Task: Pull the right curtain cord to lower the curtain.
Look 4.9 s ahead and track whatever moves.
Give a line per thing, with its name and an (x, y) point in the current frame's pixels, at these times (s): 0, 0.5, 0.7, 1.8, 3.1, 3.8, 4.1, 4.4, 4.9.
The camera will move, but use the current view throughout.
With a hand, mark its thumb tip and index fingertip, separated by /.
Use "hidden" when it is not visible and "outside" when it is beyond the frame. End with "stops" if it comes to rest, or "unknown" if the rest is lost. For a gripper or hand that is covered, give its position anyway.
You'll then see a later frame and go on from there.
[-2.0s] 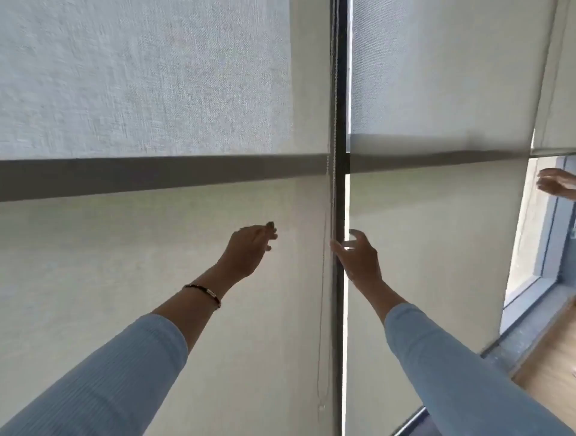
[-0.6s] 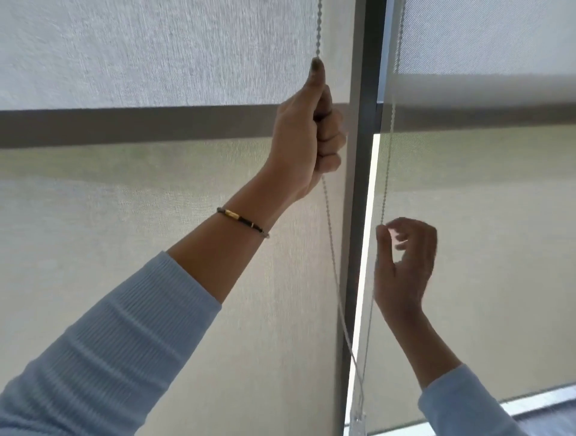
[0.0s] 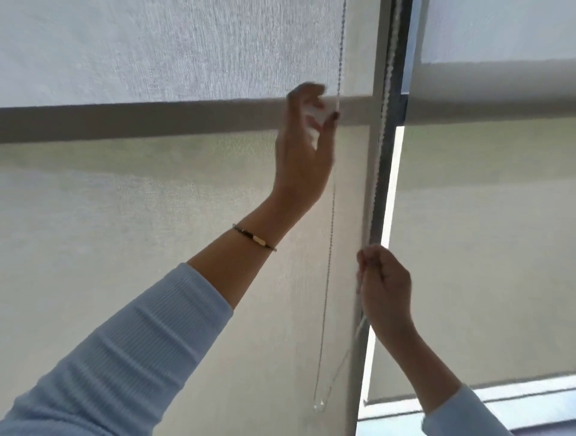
white bead chain with clear weight: (371, 225) (292, 227) (247, 237) (2, 230) (2, 154) (5, 144) (62, 149) (25, 133) (17, 128)
light grey roller blind: (184, 207) (141, 228) (107, 225) outside outside outside outside outside outside
left hand: (322, 124)/(306, 106) (293, 118)/(284, 163) (230, 185)/(221, 227) (65, 360)/(45, 401) (1, 116)/outside (1, 151)/(52, 171) outside outside (20, 190)/(9, 231)
right hand: (368, 257)/(358, 272) (300, 291)/(304, 314) (289, 320)/(278, 331) outside (55, 21)/(47, 28) outside (54, 272)/(44, 291) (109, 282)/(104, 298) outside/(42, 22)

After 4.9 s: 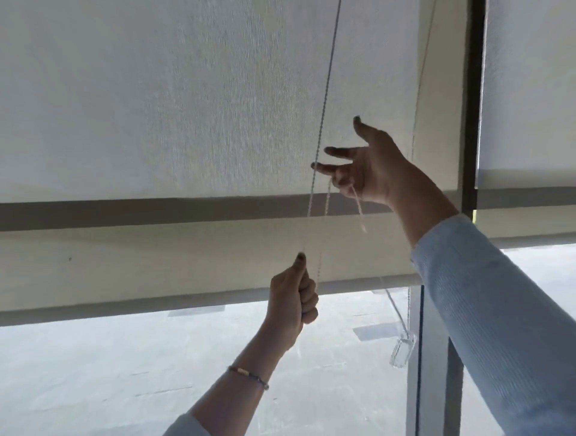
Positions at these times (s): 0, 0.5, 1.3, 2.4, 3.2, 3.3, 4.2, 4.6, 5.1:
white bead chain with clear weight: (309, 216) (339, 201) (316, 224) (330, 223) (359, 233) (352, 232) (334, 236) (349, 232) (337, 228)
light grey roller blind: (234, 153) (230, 153) (238, 113) (252, 113) (253, 110) (254, 106) (254, 110) (248, 107) (237, 106)
left hand: (304, 256)/(289, 286) (287, 234)/(309, 249) (312, 86)/(299, 120) (334, 89)/(325, 120) (367, 119)/(357, 152) (360, 134)/(350, 166) (349, 82)/(342, 119) (356, 79)/(348, 116) (337, 96)/(329, 130)
right hand: (352, 122)/(326, 156) (350, 134)/(344, 169) (300, 294)/(311, 315) (391, 225)/(385, 234) (405, 210)/(392, 219) (407, 203)/(395, 210) (411, 236)/(399, 245) (410, 236)/(397, 246) (408, 229)/(392, 232)

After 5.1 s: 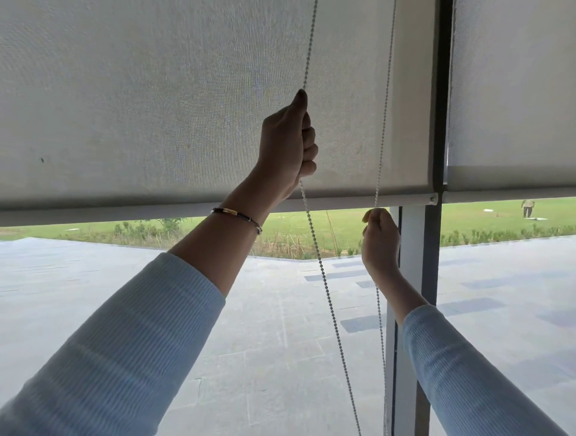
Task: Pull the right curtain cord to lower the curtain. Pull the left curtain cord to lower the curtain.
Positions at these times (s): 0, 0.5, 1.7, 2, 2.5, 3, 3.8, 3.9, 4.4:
white bead chain with clear weight: (310, 218) (327, 222) hidden hidden hidden hidden hidden hidden hidden
light grey roller blind: (216, 106) (216, 111) (60, 117) (60, 117) (60, 117) hidden hidden hidden hidden
left hand: (304, 100)/(296, 130) (328, 113)/(320, 143) outside outside outside unknown
right hand: (375, 219)/(362, 223) (374, 221)/(360, 220) (36, 227)/(58, 194) outside outside unknown

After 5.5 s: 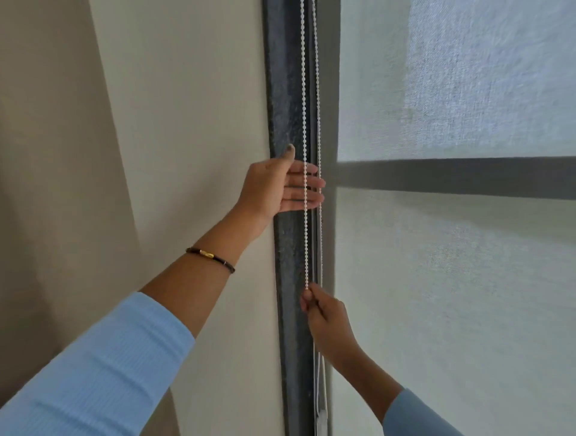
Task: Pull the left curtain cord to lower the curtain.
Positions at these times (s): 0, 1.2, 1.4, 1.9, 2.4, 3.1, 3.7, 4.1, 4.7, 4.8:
white bead chain with clear weight: (308, 216) (286, 423) outside (242, 423) (90, 328) (329, 382) (285, 330) (505, 364) hidden hidden
light grey roller blind: (450, 216) outside outside outside outside outside outside outside outside outside
left hand: (290, 150)/(310, 176) outside outside outside outside outside outside unknown
right hand: (307, 297)/(308, 314) outside/(312, 16) outside/(292, 46) unknown

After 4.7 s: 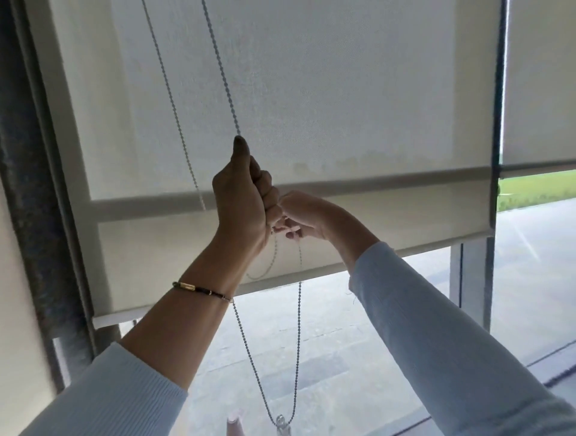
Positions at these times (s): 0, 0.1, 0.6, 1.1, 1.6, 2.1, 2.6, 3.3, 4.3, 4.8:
white bead chain with clear weight: (261, 220) (282, 220) (336, 190) (315, 204) (315, 206) (302, 203) (310, 204) (316, 198) (312, 212) (218, 229)
light grey roller blind: (284, 139) (281, 135) (281, 125) (276, 119) (278, 115) (277, 101) (275, 98) (280, 91) (292, 93) (305, 100)
left hand: (242, 141)/(246, 183) (267, 149)/(276, 190) (337, 182)/(338, 218) (255, 93)/(318, 117) (262, 13)/(263, 47) (261, 101)/(264, 141) (293, 137)/(298, 175) (303, 147)/(309, 185) (299, 153)/(311, 194) (219, 217)/(240, 212)
right hand: (277, 221)/(268, 220) (286, 184)/(271, 184) (321, 66)/(333, 105) (323, 101)/(326, 150) (307, 157)/(320, 205) (313, 208)/(325, 239) (316, 83)/(287, 100) (283, 69)/(273, 85) unknown

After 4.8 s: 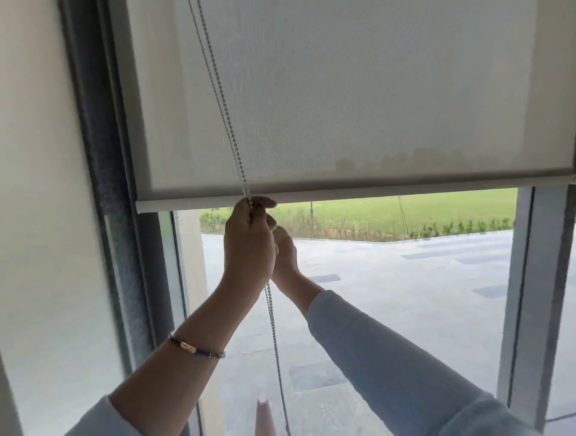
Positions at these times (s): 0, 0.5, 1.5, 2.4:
white bead chain with clear weight: (256, 220) (181, 239) (205, 232) (250, 224)
light grey roller blind: (347, 99) (313, 117) (328, 110) (336, 98)
left hand: (258, 209)/(277, 206) (179, 224)/(192, 238) (202, 227)/(214, 249) (253, 232)/(264, 255)

